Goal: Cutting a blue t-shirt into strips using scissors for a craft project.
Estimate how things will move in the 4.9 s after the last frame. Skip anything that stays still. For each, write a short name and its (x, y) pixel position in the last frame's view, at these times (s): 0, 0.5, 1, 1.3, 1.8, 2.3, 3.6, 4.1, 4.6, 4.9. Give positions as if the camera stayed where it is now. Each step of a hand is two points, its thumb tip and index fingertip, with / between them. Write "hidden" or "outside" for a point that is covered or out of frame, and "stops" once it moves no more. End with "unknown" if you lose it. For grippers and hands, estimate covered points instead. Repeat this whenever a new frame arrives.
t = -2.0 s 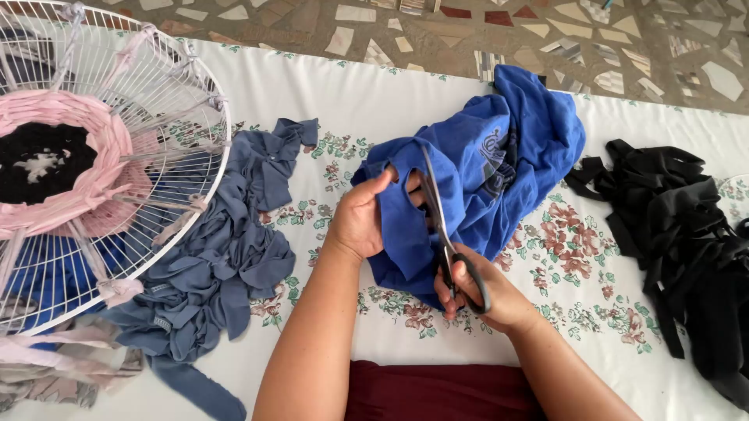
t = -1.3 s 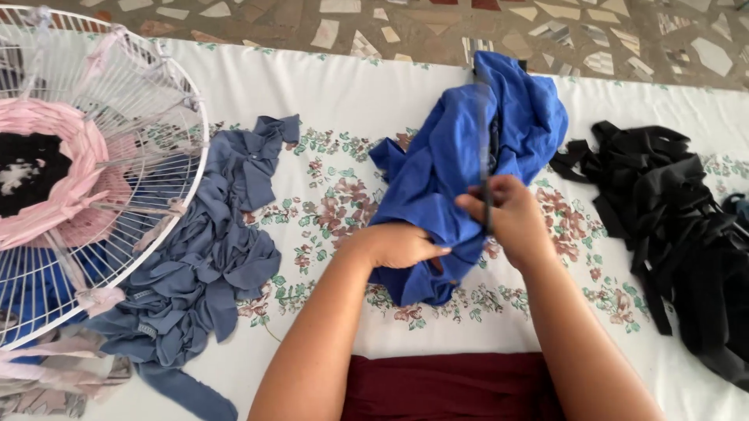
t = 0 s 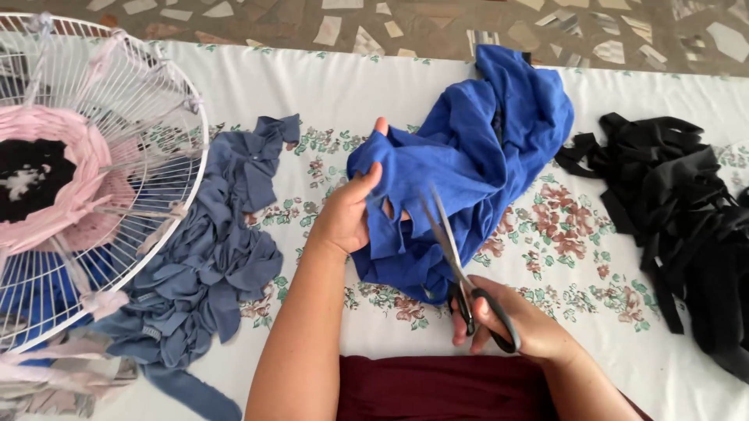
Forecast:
black-handled scissors: (459, 278) (442, 289) (443, 265) (444, 263) (444, 262) (457, 251) (517, 205) (534, 202) (539, 204) (599, 176)
royal blue t-shirt: (466, 170) (458, 168) (457, 165) (458, 167) (460, 166) (464, 166) (477, 164) (473, 184) (477, 181) (486, 205)
royal blue fabric strip: hidden hidden hidden hidden hidden hidden (334, 234) (352, 252) (265, 180) (265, 180)
left hand: (384, 165)/(387, 122) (370, 165)/(377, 122) (390, 170)/(398, 126) (402, 171)/(411, 126) (408, 185)/(411, 133) (428, 202)/(429, 146) (330, 179)/(319, 153) (328, 241)/(347, 234) (442, 259)/(438, 199) (441, 265)/(461, 274)
right hand: (479, 298)/(455, 311) (459, 307)/(446, 329) (454, 301)/(435, 299) (454, 300)/(437, 295) (448, 296)/(438, 299) (459, 281)/(450, 289) (478, 235)/(514, 229) (502, 231)/(532, 225) (506, 231)/(533, 221) (539, 184)/(578, 186)

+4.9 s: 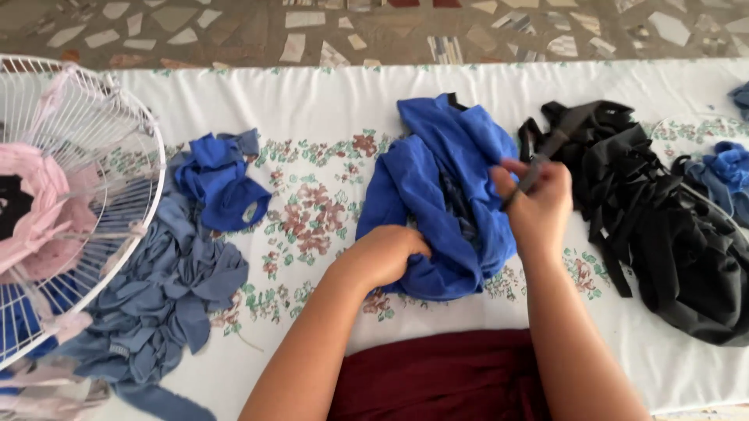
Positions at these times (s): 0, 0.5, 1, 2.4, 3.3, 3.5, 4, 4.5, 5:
black-handled scissors: (541, 160) (494, 77) (554, 129) (471, 196) (436, 235) (428, 237) (476, 192) (566, 186) (470, 227)
royal blue t-shirt: (442, 196) (393, 158) (432, 163) (420, 163) (416, 164) (418, 160) stops
left hand: (406, 259)/(426, 266) (277, 179)/(278, 177) (287, 173)/(327, 149) (343, 197)/(364, 191) (418, 244)/(424, 257) (417, 243)/(425, 254) (426, 227)/(428, 217) (371, 209)/(382, 190) (363, 183)/(388, 195)
right hand: (487, 172)/(524, 171) (467, 78)/(491, 69) (537, 163)/(567, 163) (452, 223)/(476, 213) (415, 240)/(443, 231) (409, 238)/(438, 229) (433, 221)/(465, 213) (488, 202)/(520, 195) (420, 256)/(443, 240)

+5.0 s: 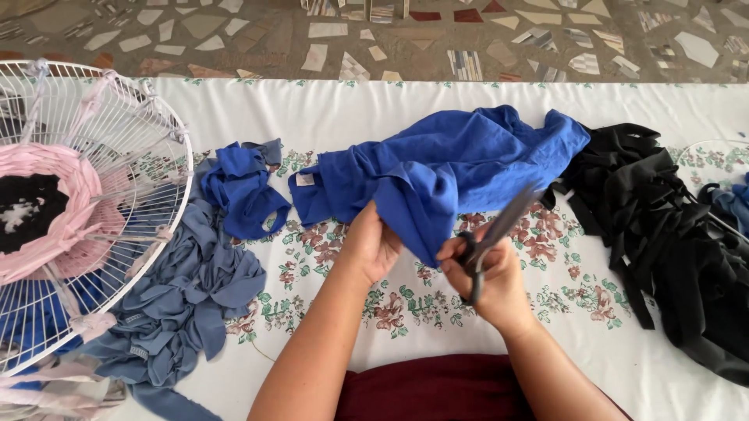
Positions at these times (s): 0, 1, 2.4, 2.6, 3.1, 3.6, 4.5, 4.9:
black-handled scissors: (489, 240) (441, 213) (584, 192) (579, 186) (486, 209) (502, 203) (412, 257) (411, 255)
left hand: (383, 190)/(406, 203) (404, 190)/(437, 206) (351, 193)/(361, 175) (342, 182)/(370, 179) (363, 176)/(394, 180) (413, 209)/(415, 203) (364, 183)/(371, 160) (383, 201)/(376, 172)
right hand: (437, 266)/(460, 251) (417, 242)/(442, 234) (531, 191)/(550, 197) (519, 191)/(557, 201) (430, 234)/(447, 234) (441, 222)/(460, 223) (426, 265)/(406, 298) (418, 270)/(406, 298)

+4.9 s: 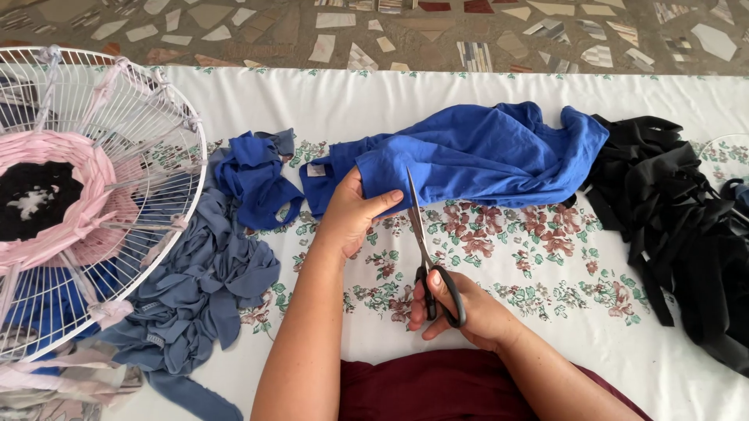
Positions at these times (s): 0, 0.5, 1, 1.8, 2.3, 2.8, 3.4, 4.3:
black-handled scissors: (425, 255) (426, 253) (428, 250) (427, 249) (426, 249) (428, 246) (429, 246) (545, 199)
left hand: (397, 198)/(390, 169) (406, 202)/(397, 167) (373, 171)/(384, 156) (392, 175)/(395, 167) (393, 176)/(391, 173) (409, 199)/(393, 169) (414, 201)/(398, 171) (468, 242)/(444, 192)
right hand: (433, 270)/(419, 298) (432, 268)/(415, 295) (433, 267)/(419, 293) (431, 267)/(423, 296) (427, 263)/(421, 293) (429, 260)/(422, 291) (432, 259)/(422, 290) (488, 244)/(496, 228)

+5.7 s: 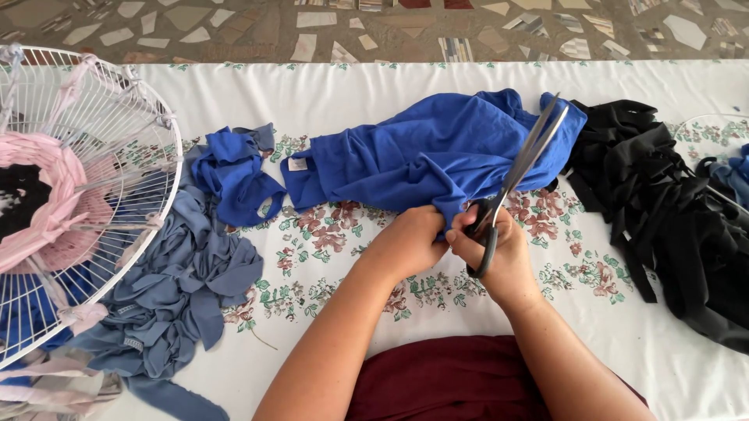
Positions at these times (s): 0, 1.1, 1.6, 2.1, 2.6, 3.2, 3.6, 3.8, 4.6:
black-handled scissors: (506, 191) (510, 187) (468, 213) (405, 271) (402, 271) (405, 261) (409, 259) (414, 252) (433, 243)
royal blue t-shirt: (442, 152) (439, 162) (435, 163) (435, 162) (433, 163) (435, 161) (437, 164) stops
left hand: (448, 239)/(441, 242) (367, 158)/(395, 172) (338, 152)/(360, 153) (332, 155)/(365, 161) (333, 157)/(369, 155) (338, 158)/(375, 155) (344, 157)/(385, 155) (355, 161)/(395, 158) (385, 187)/(422, 191)
right hand: (446, 237)/(468, 222) (480, 210)/(494, 195) (479, 241)/(444, 262) (425, 281)/(405, 316) (416, 284)/(398, 315) (435, 266)/(397, 311) (423, 286)/(398, 305) (425, 280)/(402, 297) (438, 264)/(423, 290)

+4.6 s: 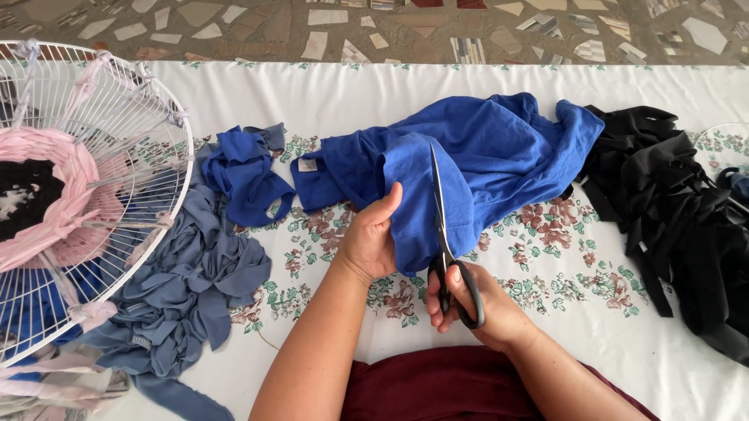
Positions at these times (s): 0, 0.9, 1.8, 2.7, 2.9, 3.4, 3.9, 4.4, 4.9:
black-handled scissors: (446, 246) (423, 270) (423, 267) (435, 248) (430, 255) (431, 255) (432, 259) (433, 256) (436, 251)
left hand: (398, 187)/(436, 193) (351, 197)/(379, 167) (350, 168)/(383, 168) (389, 187)/(415, 196) (350, 170)/(386, 179) (384, 200)/(394, 154) (355, 168)/(389, 158) (400, 217)/(405, 173) (388, 187)/(393, 168)
right hand: (451, 268)/(434, 293) (424, 303)/(420, 311) (436, 291)/(417, 311) (447, 274)/(436, 307) (439, 281)/(437, 312) (439, 280)/(429, 309) (434, 282)/(441, 311) (437, 278)/(431, 307) (444, 272)/(434, 303)

